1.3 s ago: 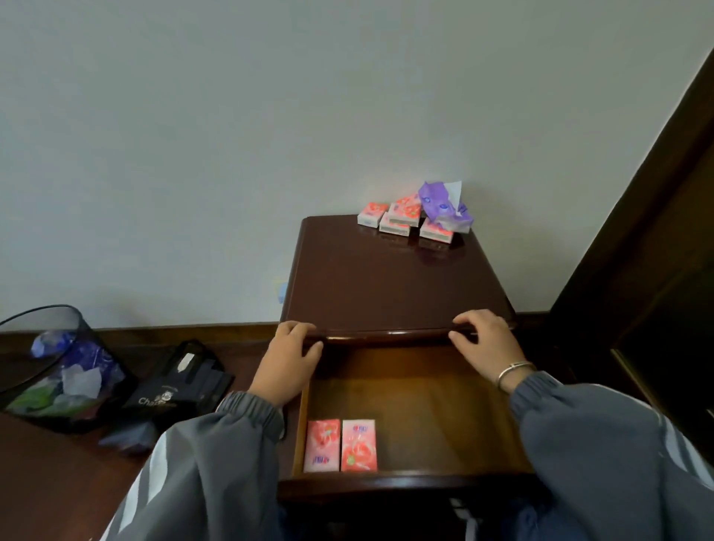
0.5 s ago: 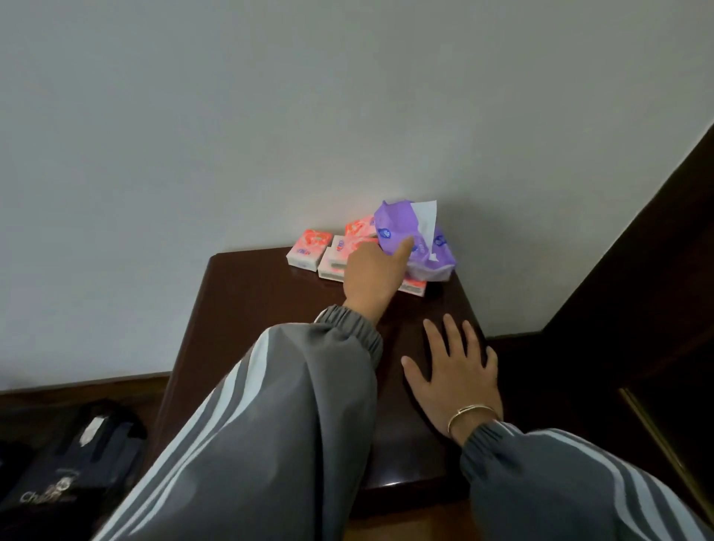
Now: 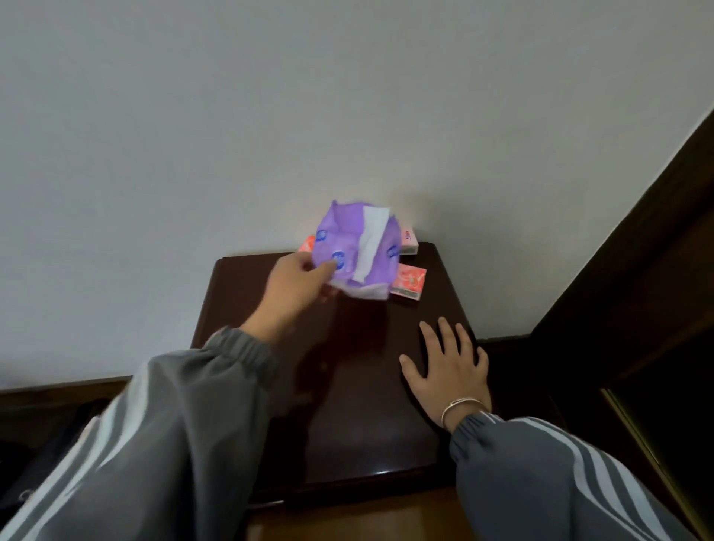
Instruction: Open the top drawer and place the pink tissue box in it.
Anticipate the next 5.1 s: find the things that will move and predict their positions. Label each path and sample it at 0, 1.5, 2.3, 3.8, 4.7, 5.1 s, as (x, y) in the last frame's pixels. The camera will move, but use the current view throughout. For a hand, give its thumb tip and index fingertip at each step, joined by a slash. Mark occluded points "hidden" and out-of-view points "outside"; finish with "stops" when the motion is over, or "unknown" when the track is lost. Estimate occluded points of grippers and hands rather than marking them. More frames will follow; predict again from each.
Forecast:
purple soft tissue pack: (358, 250) (254, 327) stops
pink pocket tissue pack: (307, 244) (335, 274) (312, 376) (299, 426) (265, 428) (251, 527)
pink pocket tissue pack: hidden (374, 317) (346, 421) (297, 460) (297, 434) outside
pink pocket tissue pack: hidden (381, 288) (400, 430) (400, 430) (398, 431) (383, 501)
pink pocket tissue pack: (408, 281) (406, 324) (447, 448) (442, 420) (402, 384) (413, 478)
left hand: (335, 259)/(333, 275) (382, 303)/(360, 282) (333, 390)/(296, 390) (316, 419)/(311, 428) (271, 419)/(279, 421) (258, 518)/(257, 505)
right hand: (404, 356)/(424, 321) (388, 340)/(401, 300) (424, 471)/(442, 404) (406, 446)/(429, 394) (383, 449)/(408, 353) outside/(407, 429)

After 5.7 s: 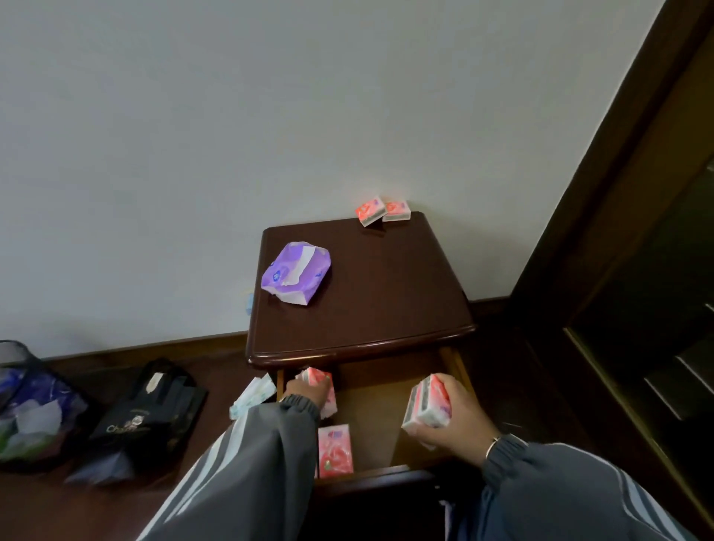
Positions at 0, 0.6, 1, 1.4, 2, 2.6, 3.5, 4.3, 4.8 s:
pink pocket tissue pack: (318, 386) (318, 393) (319, 395) (321, 397) (302, 395) (302, 395) (302, 400) stops
pink pocket tissue pack: (415, 409) (392, 411) (383, 415) (387, 414) (393, 407) (408, 408) (350, 403) hidden hidden
pink pocket tissue pack: (434, 402) (407, 396) (396, 399) (399, 399) (401, 392) (421, 393) (354, 389) (327, 398) (327, 398)
pink pocket tissue pack: (335, 450) (335, 450) (335, 450) (362, 442) (366, 440) (347, 430) (334, 448) stops
left hand: (328, 374)/(302, 383) (324, 389)/(303, 374) (319, 390)/(303, 378) (323, 388)/(304, 373) (341, 409)/(345, 392) (346, 408)/(348, 401) (317, 418)/(307, 390) (289, 414)/(281, 384) (299, 451)/(297, 422)
right hand: (407, 434)/(426, 377) (384, 429)/(404, 378) (376, 430)/(397, 381) (377, 431)/(397, 384) (381, 419)/(405, 377) (396, 419)/(422, 376) (344, 421)/(361, 366) (344, 397)/(360, 381) (334, 423)/(340, 426)

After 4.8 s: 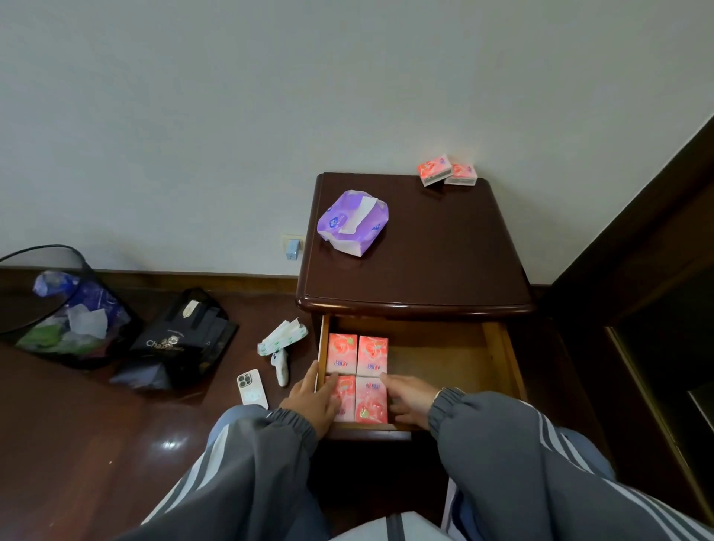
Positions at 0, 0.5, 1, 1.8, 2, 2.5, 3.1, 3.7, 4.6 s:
purple soft tissue pack: (353, 222) (353, 222) (353, 222) (353, 222) (353, 222) (353, 222) (353, 222) (353, 222) (372, 230)
pink pocket tissue pack: (435, 170) (435, 170) (441, 165) (439, 218) (426, 258) (397, 334) (407, 384) hidden hidden
pink pocket tissue pack: (462, 174) (462, 174) (463, 167) (487, 235) (497, 261) (426, 342) (430, 380) (406, 391) (406, 391)
left hand: (339, 394)/(337, 368) (354, 243)/(359, 238) (432, 178)/(431, 160) (447, 233)/(424, 217) (450, 265)/(415, 257) (425, 331)/(430, 338) (411, 366)/(403, 359) (339, 261)/(327, 246) (357, 250)/(341, 239)
right hand: (378, 375)/(380, 378) (459, 276)/(451, 272) (469, 193)/(468, 171) (481, 254)/(494, 236) (474, 283)/(497, 254) (429, 338)/(430, 319) (428, 375)/(423, 374) (410, 388)/(406, 386) (432, 346)/(433, 343)

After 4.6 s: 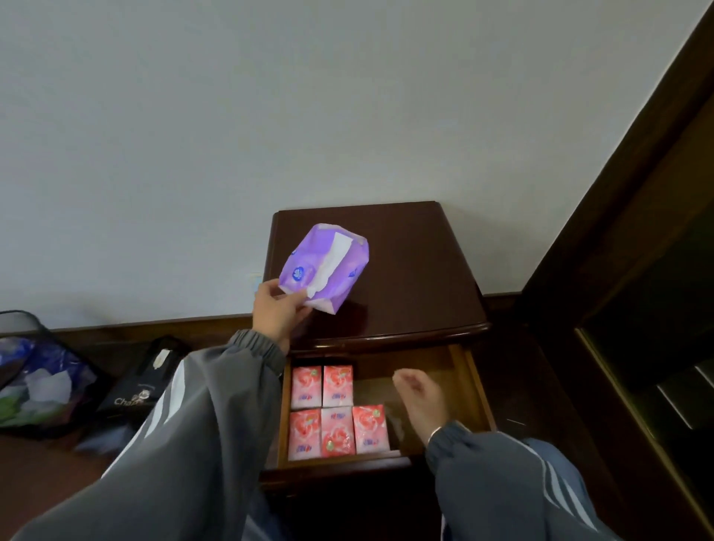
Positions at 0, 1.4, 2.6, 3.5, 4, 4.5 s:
purple soft tissue pack: (324, 267) (422, 399) hidden hidden hidden hidden
wooden drawer with pink tissue packs: (385, 407) (384, 399) (378, 356) hidden hidden hidden
wooden drawer with green and blue tissue packs: hidden hidden (380, 420) (380, 420) (380, 421) (376, 379)
left hand: (306, 290)/(290, 281) (282, 451)/(269, 444) (293, 374)/(285, 332) (315, 433)/(289, 417) (298, 458)/(322, 480) (283, 427)/(316, 428)
right hand: (393, 377)/(393, 374) (416, 451)/(419, 424) (408, 359)/(429, 324) (426, 406)/(431, 393) (470, 443)/(445, 471) (466, 403)/(433, 419)

